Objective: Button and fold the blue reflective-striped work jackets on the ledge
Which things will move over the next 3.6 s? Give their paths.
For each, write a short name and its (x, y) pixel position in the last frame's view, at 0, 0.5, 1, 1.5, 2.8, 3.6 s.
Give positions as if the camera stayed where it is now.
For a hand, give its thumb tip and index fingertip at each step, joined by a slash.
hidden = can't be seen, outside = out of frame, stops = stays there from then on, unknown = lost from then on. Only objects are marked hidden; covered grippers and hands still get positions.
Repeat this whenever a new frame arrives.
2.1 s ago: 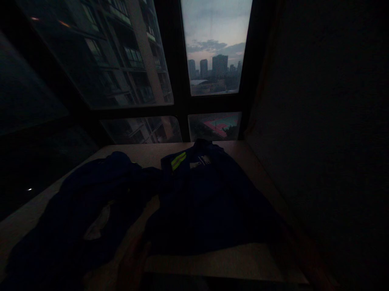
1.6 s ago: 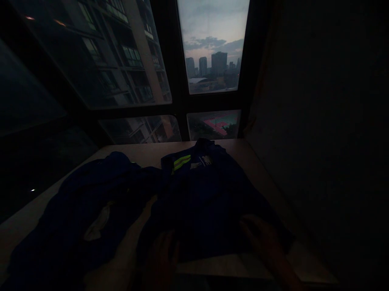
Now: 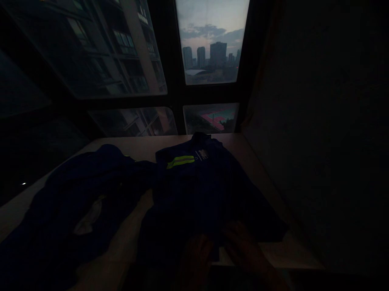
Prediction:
left hand: (203, 256)/(212, 242) (201, 234)/(210, 222) (204, 248)/(215, 240) (203, 230)/(212, 223) (211, 231)/(216, 233) (213, 232)/(218, 236)
right hand: (230, 242)/(220, 231) (228, 237)/(221, 235) (226, 239)/(220, 234) (226, 238)/(220, 238) (229, 238)/(224, 237) (230, 237)/(224, 239)

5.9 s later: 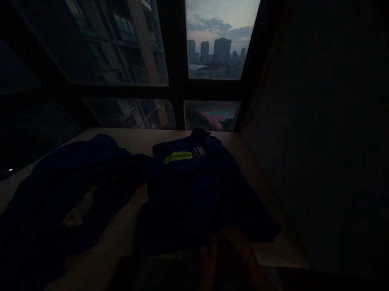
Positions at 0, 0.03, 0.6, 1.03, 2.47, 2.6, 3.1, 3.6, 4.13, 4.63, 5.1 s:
blue reflective-striped work jacket: (201, 194) (201, 194) (201, 195) (200, 195) (199, 203) (199, 203) (203, 200) (200, 207) (202, 208) (204, 208) (206, 209)
right hand: (225, 242)/(218, 240) (225, 242)/(218, 240) (228, 249)/(217, 246) (223, 243)/(215, 240) (209, 156)/(208, 158) (209, 159)/(208, 160) (208, 159)/(208, 160) (205, 148)/(204, 148) (211, 162)/(207, 163) (217, 175)/(212, 175) (195, 162)/(195, 161)

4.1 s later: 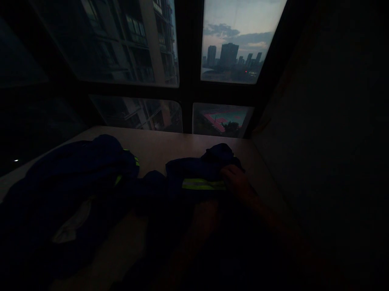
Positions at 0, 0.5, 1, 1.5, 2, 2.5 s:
left hand: (223, 211)/(220, 207) (212, 176)/(208, 173) (216, 191)/(220, 186) (215, 180)/(215, 180) (207, 168)/(205, 167) unknown
right hand: (225, 173)/(220, 173) (233, 189)/(226, 188) (208, 172)/(206, 171) (225, 157)/(226, 157) (233, 162)/(231, 162) (232, 145)/(230, 142)

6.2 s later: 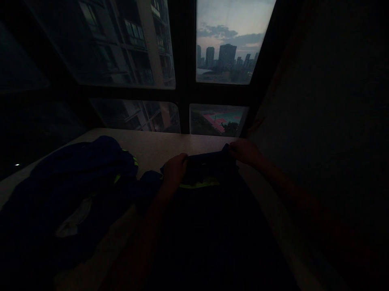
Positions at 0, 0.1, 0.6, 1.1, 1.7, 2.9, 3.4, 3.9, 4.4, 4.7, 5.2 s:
blue reflective-striped work jacket: (208, 221) (208, 220) (208, 215) (206, 204) (205, 207) (204, 202) (202, 201) (204, 204) (208, 202) (203, 205) (205, 207)
left hand: (186, 160)/(189, 157) (186, 157)/(190, 153) (182, 148)/(186, 147) (197, 151)/(195, 143) (200, 189)/(201, 178) (197, 151)/(197, 151) (193, 168)/(196, 164) (200, 253)/(207, 227) (203, 205)/(202, 193) (189, 214)/(191, 200) (190, 213)/(190, 199)
right hand: (229, 152)/(229, 153) (231, 147)/(230, 148) (227, 135)/(227, 135) (213, 143)/(212, 134) (202, 170)/(200, 165) (207, 150)/(209, 154) (209, 161)/(207, 156) (220, 236)/(212, 219) (217, 195)/(215, 186) (219, 216)/(217, 203) (243, 213)/(242, 202)

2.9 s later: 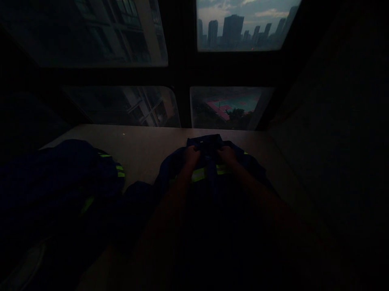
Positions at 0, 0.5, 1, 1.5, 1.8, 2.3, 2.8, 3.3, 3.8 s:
blue reflective-striped work jacket: (213, 220) (212, 223) (214, 234) (220, 231) (213, 236) (216, 236) (213, 248) (217, 256) (216, 243)
left hand: (202, 151)/(201, 151) (197, 177)/(201, 171) outside/(221, 278) (214, 237)/(211, 216) (194, 250)/(196, 228) (196, 249)/(195, 226) outside outside outside
right hand: (215, 150)/(218, 155) (218, 165)/(216, 158) (241, 287)/(227, 259) (233, 220)/(229, 204) (238, 254)/(233, 232) (272, 248)/(268, 227) outside/(297, 280) outside/(297, 258) outside

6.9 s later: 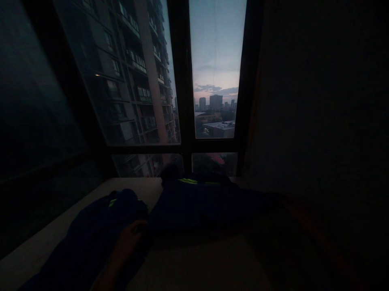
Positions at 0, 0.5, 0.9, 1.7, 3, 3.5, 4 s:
blue reflective-striped work jacket: (202, 202) (207, 234) (207, 238) (208, 244) (206, 233) (208, 236) (208, 233)
left hand: (142, 230)/(148, 223) outside/(150, 289) unknown
right hand: (280, 197)/(276, 193) (300, 272)/(294, 270) unknown

